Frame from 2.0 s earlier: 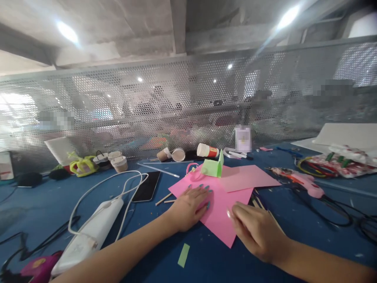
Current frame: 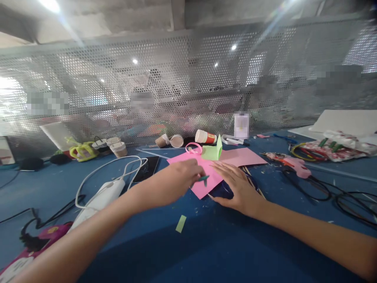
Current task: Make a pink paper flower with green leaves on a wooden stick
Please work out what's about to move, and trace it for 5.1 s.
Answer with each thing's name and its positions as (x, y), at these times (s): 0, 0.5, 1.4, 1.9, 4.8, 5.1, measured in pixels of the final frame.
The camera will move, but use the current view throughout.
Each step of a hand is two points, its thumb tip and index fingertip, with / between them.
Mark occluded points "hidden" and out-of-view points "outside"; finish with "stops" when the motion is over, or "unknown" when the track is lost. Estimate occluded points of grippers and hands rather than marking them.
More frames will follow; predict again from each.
bright pink paper sheet: (203, 175) (199, 179) (202, 188) (199, 189) (203, 185) (203, 185)
wooden stick: (193, 168) (190, 155) (208, 182) (199, 165) (199, 162) (198, 159)
blue-handled scissors: (243, 175) (243, 175) (243, 175) (243, 175) hidden (245, 164)
left hand: (196, 179)/(201, 181) (183, 149)/(183, 148) (205, 173)/(203, 181) (188, 163)/(187, 169) (184, 164)/(187, 165) (185, 163)/(188, 161)
right hand: (215, 194)/(210, 168) (217, 210)/(206, 193) (221, 184)/(230, 194) (213, 209)/(199, 189) unknown

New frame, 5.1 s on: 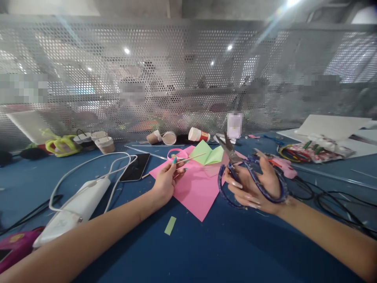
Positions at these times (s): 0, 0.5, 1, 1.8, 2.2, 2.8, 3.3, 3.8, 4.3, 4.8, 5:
curled pink paper strip: (177, 155) (177, 155) (177, 155) (177, 155) (177, 155) (180, 160) (187, 160) (204, 183) (191, 198) (195, 196) (195, 196)
wooden stick: (191, 158) (194, 172) (192, 184) (188, 190) (193, 191) (196, 194) stops
blue-handled scissors: (239, 165) (229, 181) (229, 180) (231, 176) (237, 167) (239, 170) (237, 176) (242, 178) stops
small green paper roll: hidden hidden hidden hidden hidden hidden (185, 158) (198, 171) (198, 174) (202, 175) (201, 176)
left hand: (177, 162)/(180, 160) (178, 160)/(180, 165) (183, 161)/(182, 169) (185, 161)/(185, 171) (192, 171)/(187, 166) (181, 168)/(174, 156) (183, 171)/(180, 160) (193, 185)/(192, 171) (193, 187)/(194, 173) (192, 187)/(198, 168) (191, 185)/(195, 168)
right hand: (256, 152)/(228, 175) (239, 168)/(221, 197) (237, 167)/(220, 195) (238, 165)/(223, 190) (241, 159)/(229, 178) (237, 173)/(245, 180) (235, 173)/(236, 169) (211, 189)/(213, 179) (195, 177)/(199, 182) (198, 177)/(199, 180) (199, 178)/(199, 179)

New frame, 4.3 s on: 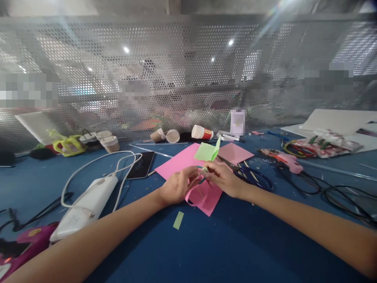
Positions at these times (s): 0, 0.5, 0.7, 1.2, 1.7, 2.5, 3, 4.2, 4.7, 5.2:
folded green paper: (207, 152) (207, 152) (207, 152) (207, 152) (207, 152) (207, 152) (207, 152) (207, 152) (207, 152) (204, 144)
curled pink paper strip: (199, 193) (203, 190) (204, 190) (200, 182) (201, 183) (197, 167) (194, 163) (177, 152) (174, 153) (182, 159)
small green paper roll: (205, 169) (208, 170) (207, 172) (209, 171) (207, 173) (206, 176) (206, 176) (209, 153) (184, 142) hidden
left hand: (200, 183)/(202, 168) (200, 182)/(205, 163) (198, 180)/(202, 164) (194, 169)/(197, 176) (193, 168)/(196, 173) (192, 167)/(195, 173) (189, 166)/(194, 171) (186, 162)/(187, 166) (177, 170)/(181, 165) (178, 169)/(178, 152)
right hand: (203, 172)/(206, 177) (205, 172)/(205, 175) (206, 174)/(206, 174) (207, 175)/(207, 173) (206, 176)/(205, 178) (204, 178)/(205, 182) (204, 179)/(205, 182) (207, 144)/(210, 162) (191, 125)/(199, 136) (209, 147)/(217, 144)

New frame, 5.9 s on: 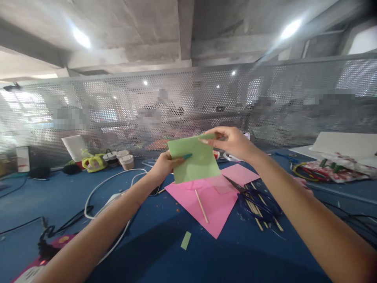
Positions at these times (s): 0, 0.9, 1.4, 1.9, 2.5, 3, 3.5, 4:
folded green paper: (194, 159) (201, 169) (191, 176) (191, 159) (187, 155) (180, 175) (182, 176) (184, 177)
left hand: (188, 160)/(187, 158) (187, 187)/(201, 162) (194, 173)/(193, 171) (181, 156)/(182, 155) (184, 160)/(182, 159) (191, 174)/(192, 187) (193, 177)/(195, 192) (195, 177)/(198, 190)
right hand: (205, 146)/(204, 138) (207, 156)/(209, 150) (198, 165)/(197, 163) (193, 153)/(199, 155) (194, 151)/(203, 162) (185, 168)/(199, 177) unknown

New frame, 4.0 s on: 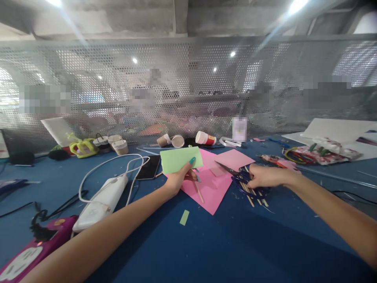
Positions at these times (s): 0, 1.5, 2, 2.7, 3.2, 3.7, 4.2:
folded green paper: (181, 160) (203, 164) (203, 168) (207, 161) (211, 157) (201, 167) (202, 167)
blue-handled scissors: (241, 175) (254, 163) (245, 167) (246, 165) (250, 164) (238, 167) (240, 167)
left hand: (192, 161)/(195, 173) (211, 171)/(213, 184) (217, 179)/(210, 195) (200, 165)/(209, 183) (203, 170)/(206, 181) (210, 173)/(211, 189) (216, 179)/(215, 190)
right hand: (248, 185)/(250, 178) (220, 173)/(237, 176) (219, 177)/(235, 179) (222, 171)/(238, 173) (226, 168)/(239, 171) (217, 176)/(229, 177) (217, 178)/(230, 178)

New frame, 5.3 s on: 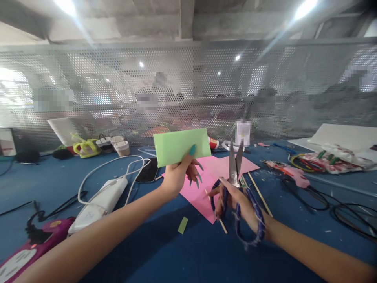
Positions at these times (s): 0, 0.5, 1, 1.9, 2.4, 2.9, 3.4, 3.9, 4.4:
folded green paper: (182, 146) (192, 150) (198, 155) (178, 142) stops
blue-handled scissors: (235, 189) (230, 192) (230, 194) (204, 171) (206, 172) stops
left hand: (194, 150)/(196, 164) (207, 155)/(210, 174) (214, 164)/(215, 180) (191, 149)/(194, 160) (190, 148)/(193, 160) (192, 149)/(194, 160) stops
right hand: (223, 180)/(219, 198) (218, 190)/(215, 200) (219, 193)/(217, 203) (199, 167)/(196, 180) (202, 169)/(196, 178) (200, 170)/(197, 180) (200, 170)/(198, 181) (199, 172)/(199, 181) (198, 176)/(199, 181)

